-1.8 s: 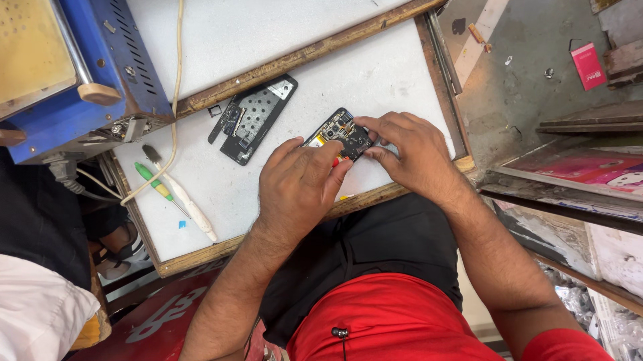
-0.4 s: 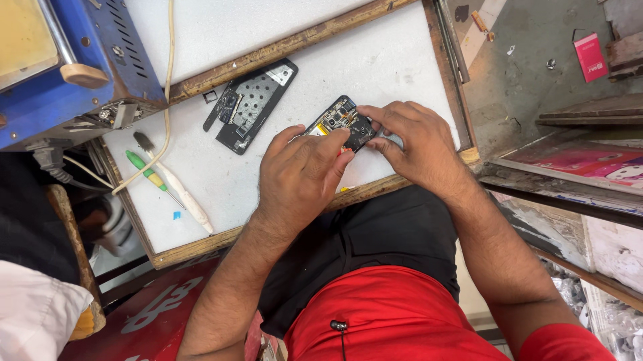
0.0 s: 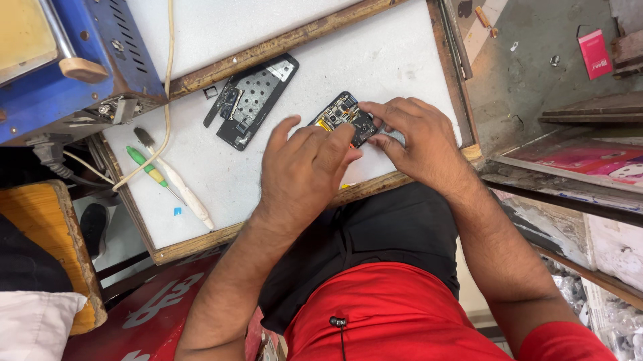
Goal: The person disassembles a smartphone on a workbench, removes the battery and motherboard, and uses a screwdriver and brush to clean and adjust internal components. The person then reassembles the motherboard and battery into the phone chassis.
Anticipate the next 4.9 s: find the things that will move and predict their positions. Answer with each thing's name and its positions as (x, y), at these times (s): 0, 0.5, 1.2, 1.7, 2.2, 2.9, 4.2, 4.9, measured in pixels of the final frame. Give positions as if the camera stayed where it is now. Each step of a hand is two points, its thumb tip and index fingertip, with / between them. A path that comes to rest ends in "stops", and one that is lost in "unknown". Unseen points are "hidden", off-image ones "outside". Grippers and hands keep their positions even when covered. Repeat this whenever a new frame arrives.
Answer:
opened smartphone with battery: (331, 123) (328, 125) (327, 122) (327, 125) (329, 122) (312, 157) (319, 145) (311, 139)
red precision screwdriver: (351, 147) (349, 146) (347, 148) (345, 150) (288, 147) (205, 142) (183, 157) (183, 157)
black motherboard cover plate: (357, 120) (355, 120) (351, 116) (354, 121) (355, 116) (323, 108) (249, 102) (249, 102)
left hand: (354, 158)/(362, 133) (352, 154)/(358, 129) (352, 157)/(360, 129) (354, 154)/(343, 129) (360, 158)/(362, 134) (221, 138)/(151, 116) (319, 190)/(305, 145) (307, 166)/(297, 141)
right hand: (370, 143)/(360, 105) (370, 137)/(361, 103) (369, 133)/(358, 105) (369, 135)/(360, 107) (370, 133)/(361, 105) (343, 117)/(335, 83) (434, 177)/(430, 172) (322, 153)/(318, 114)

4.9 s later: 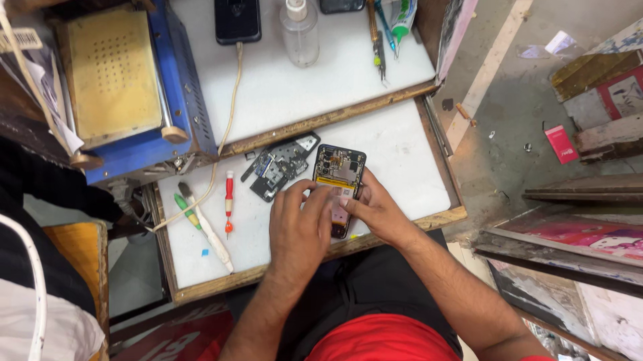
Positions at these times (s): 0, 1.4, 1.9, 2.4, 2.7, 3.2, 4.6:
opened smartphone with battery: (336, 189) (335, 207) (334, 197) (334, 196) (335, 193) (338, 189) (335, 196)
left hand: (333, 209)/(327, 188) (337, 194)/(346, 188) (339, 200)/(347, 184) (334, 208)/(348, 190) (339, 213)/(351, 192) (352, 213)/(355, 196) (344, 195)/(318, 159)
right hand: (343, 201)/(340, 170) (343, 211)/(334, 177) (345, 204)/(336, 175) (351, 200)/(338, 174) (353, 203)/(342, 173) (364, 197)/(341, 174) (351, 199)/(338, 173)

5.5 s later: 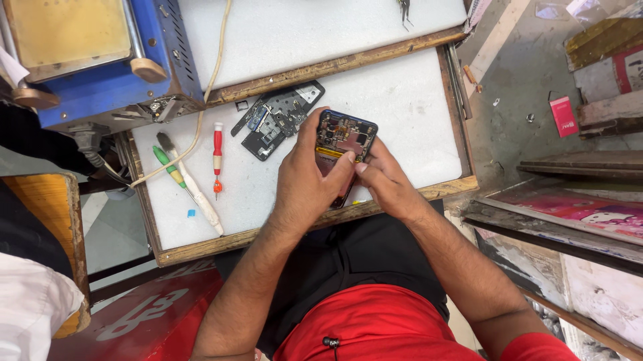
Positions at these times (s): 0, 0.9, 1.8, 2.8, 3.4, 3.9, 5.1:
left hand: (351, 156)/(321, 108) (344, 162)/(328, 113) (338, 157)/(340, 129) (292, 169)/(291, 158) (223, 157)/(220, 145) (199, 161)/(197, 150) (178, 116)/(155, 116)
right hand: (355, 162)/(342, 129) (364, 154)/(354, 132) (415, 134)/(420, 102) (385, 106)/(376, 91) (358, 96)/(363, 89) (356, 99)/(360, 90) (415, 105)/(411, 99)

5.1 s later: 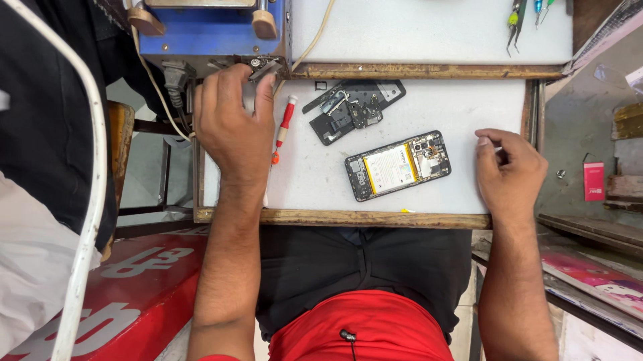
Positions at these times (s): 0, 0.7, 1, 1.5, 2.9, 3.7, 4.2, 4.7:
thin metal blade: (262, 71) (239, 67) (229, 65) hidden hidden (233, 89) stops
left hand: (264, 80)/(246, 74) (262, 77)/(248, 81) (230, 72)/(216, 76) (260, 69)/(247, 64) (270, 78)/(263, 74) (281, 140)/(275, 129) (333, 147)/(331, 132) (336, 146)/(334, 127)
right hand: (485, 136)/(482, 129) (481, 138)/(478, 134) (478, 139)/(475, 135) (476, 141)/(473, 135) stops

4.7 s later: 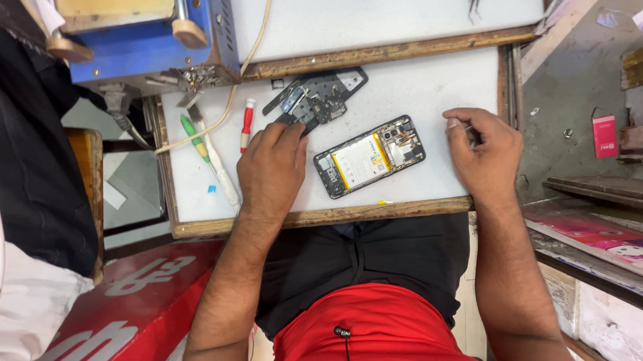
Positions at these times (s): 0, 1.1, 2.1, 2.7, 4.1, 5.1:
black motherboard cover plate: (328, 100) (328, 100) (325, 101) (315, 110) (333, 159) (341, 97)
left hand: (305, 142)/(300, 123) (308, 142)/(302, 126) (328, 131)/(328, 92) (319, 138)/(320, 105) (325, 162)/(322, 144) (346, 109)/(329, 70)
right hand: (453, 121)/(449, 112) (451, 123)/(449, 115) (447, 125)/(443, 118) (427, 123)/(424, 114) (364, 169)/(362, 166) (445, 141)/(444, 132)

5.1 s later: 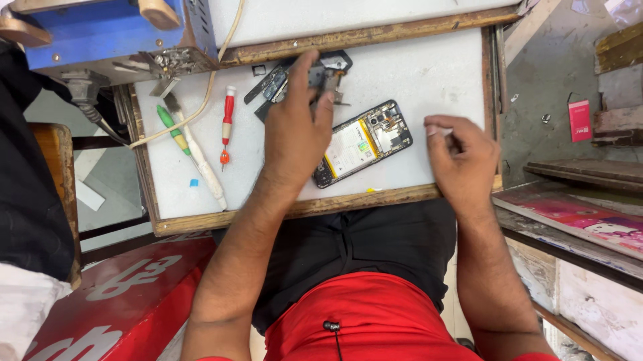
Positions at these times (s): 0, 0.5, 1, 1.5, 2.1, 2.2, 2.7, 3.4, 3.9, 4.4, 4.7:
opened smartphone with battery: (360, 143) (370, 135) (366, 132) (375, 135) (379, 137) (379, 138) (378, 138) (377, 140) (374, 138) stops
left hand: (330, 95)/(311, 53) (358, 162)/(350, 112) (345, 154)/(339, 151) (347, 158)/(342, 140) (348, 154)/(352, 140) (350, 154)/(352, 137) (335, 168)/(349, 141) (329, 162)/(336, 138) (324, 157)/(328, 136) (323, 173)/(332, 149) (328, 176)/(334, 150)
right hand: (433, 126)/(431, 117) (420, 135)/(420, 115) (373, 113)/(362, 83) (371, 121)/(349, 102) (372, 120)/(352, 105) (372, 121)/(352, 106) (372, 122)/(354, 106) (378, 128)/(359, 109) (380, 139)/(362, 132) (381, 138)/(361, 133) (368, 147)/(348, 128)

